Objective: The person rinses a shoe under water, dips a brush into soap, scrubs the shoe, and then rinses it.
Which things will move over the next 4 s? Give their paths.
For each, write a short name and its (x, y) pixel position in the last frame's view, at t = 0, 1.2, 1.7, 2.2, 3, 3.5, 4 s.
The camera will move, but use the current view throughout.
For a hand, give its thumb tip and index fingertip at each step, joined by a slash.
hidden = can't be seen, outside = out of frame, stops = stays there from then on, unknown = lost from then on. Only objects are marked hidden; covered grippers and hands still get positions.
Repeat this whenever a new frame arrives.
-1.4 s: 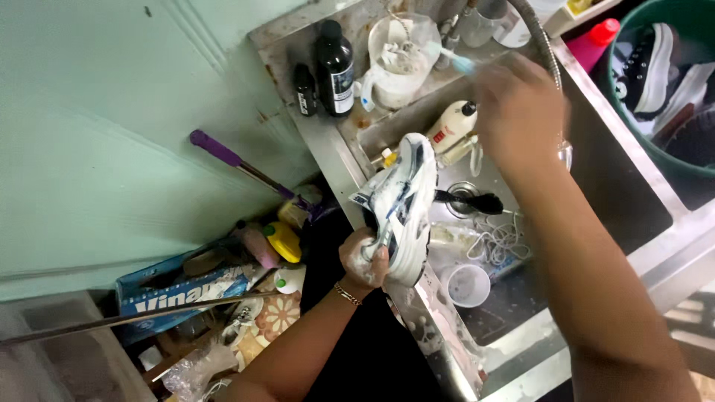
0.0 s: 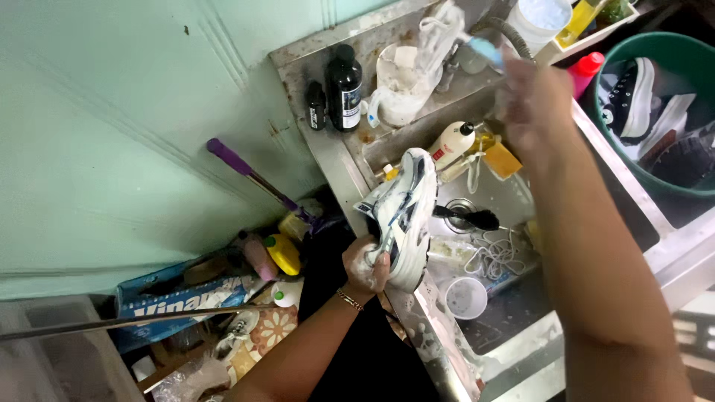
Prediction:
blue and white toothbrush: (485, 50) (578, 250) (446, 80) (416, 91) (564, 38) (690, 220) (649, 273)
white shoelace: (439, 33) (498, 261) stops
white shoelace: hidden (423, 109) (423, 109) (417, 113) (476, 58) (591, 177) (582, 240)
left hand: (385, 254)/(379, 258) (377, 253)/(375, 242) (382, 257)/(378, 258) (381, 256)/(378, 254) (383, 256)/(377, 257) (382, 258)/(375, 261) (378, 255)/(372, 255)
right hand: (515, 74)/(502, 65) (572, 276)/(570, 267) (471, 93)/(461, 91) (434, 78)/(440, 77) (579, 35)/(588, 41) outside/(701, 227) (658, 271)/(646, 276)

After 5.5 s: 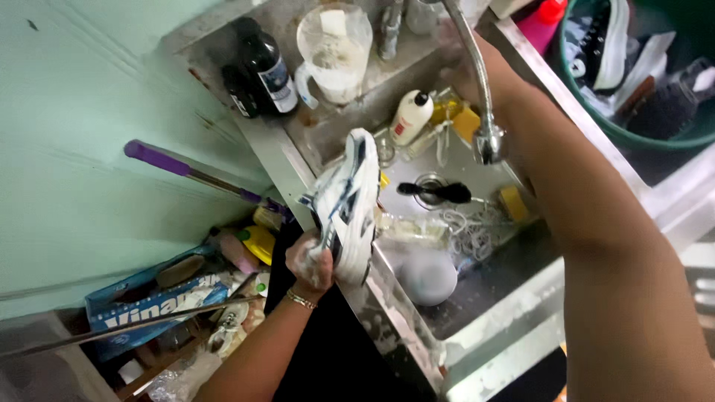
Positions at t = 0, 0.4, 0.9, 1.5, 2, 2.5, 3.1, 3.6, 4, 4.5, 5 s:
white and navy sneaker with black sole: (349, 207) (345, 203) (347, 203) (348, 197) (345, 199) (356, 208) (497, 206) (537, 168) (538, 172) (571, 178) (545, 191)
chrome flexible faucet with spray head: (488, 145) (488, 145) (488, 145) (551, 121) stops
left hand: (325, 251)/(321, 240) (322, 254)/(323, 250) (323, 253)/(327, 237) (322, 239)/(323, 225) (323, 236)/(325, 229) (371, 243)/(352, 199) (468, 236)/(471, 224) (503, 173)/(486, 200) (518, 171)/(486, 197) (533, 184)/(515, 201) (524, 163)/(499, 186)
right hand: (444, 74)/(438, 38) (436, 55)/(400, 9) (438, 93)/(431, 104) (546, 111)/(541, 125) (510, 164)/(504, 177) (429, 214)/(420, 216) (516, 201)/(531, 185) (573, 168)/(576, 153) (544, 172)/(574, 158) (581, 186)/(602, 185) (598, 171)/(580, 169)

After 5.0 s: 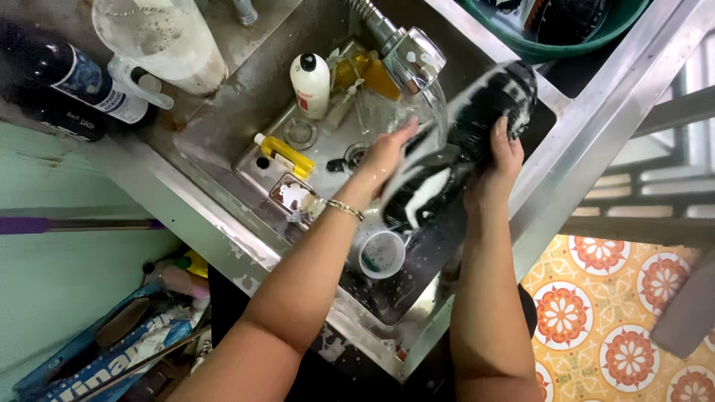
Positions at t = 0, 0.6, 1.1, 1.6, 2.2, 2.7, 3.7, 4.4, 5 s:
white and navy sneaker with black sole: (460, 145) (437, 167) (442, 170) (440, 169) (431, 168) (440, 158) (428, 124) (419, 116) (412, 113)
left hand: (429, 120)/(419, 148) (407, 116)/(404, 111) (422, 123)/(432, 113) (414, 129)/(425, 113) (397, 113)/(394, 99) (404, 114)/(414, 113) (427, 137)/(418, 111) (420, 130)/(401, 90) (414, 128)/(392, 85)
right hand: (504, 111)/(489, 112) (488, 135)/(478, 106) (495, 147)/(487, 115) (493, 152)/(488, 120) (484, 123)/(458, 113) (498, 119)/(473, 109) (446, 132)/(459, 108) (435, 159)/(431, 140) (431, 159)/(426, 132)

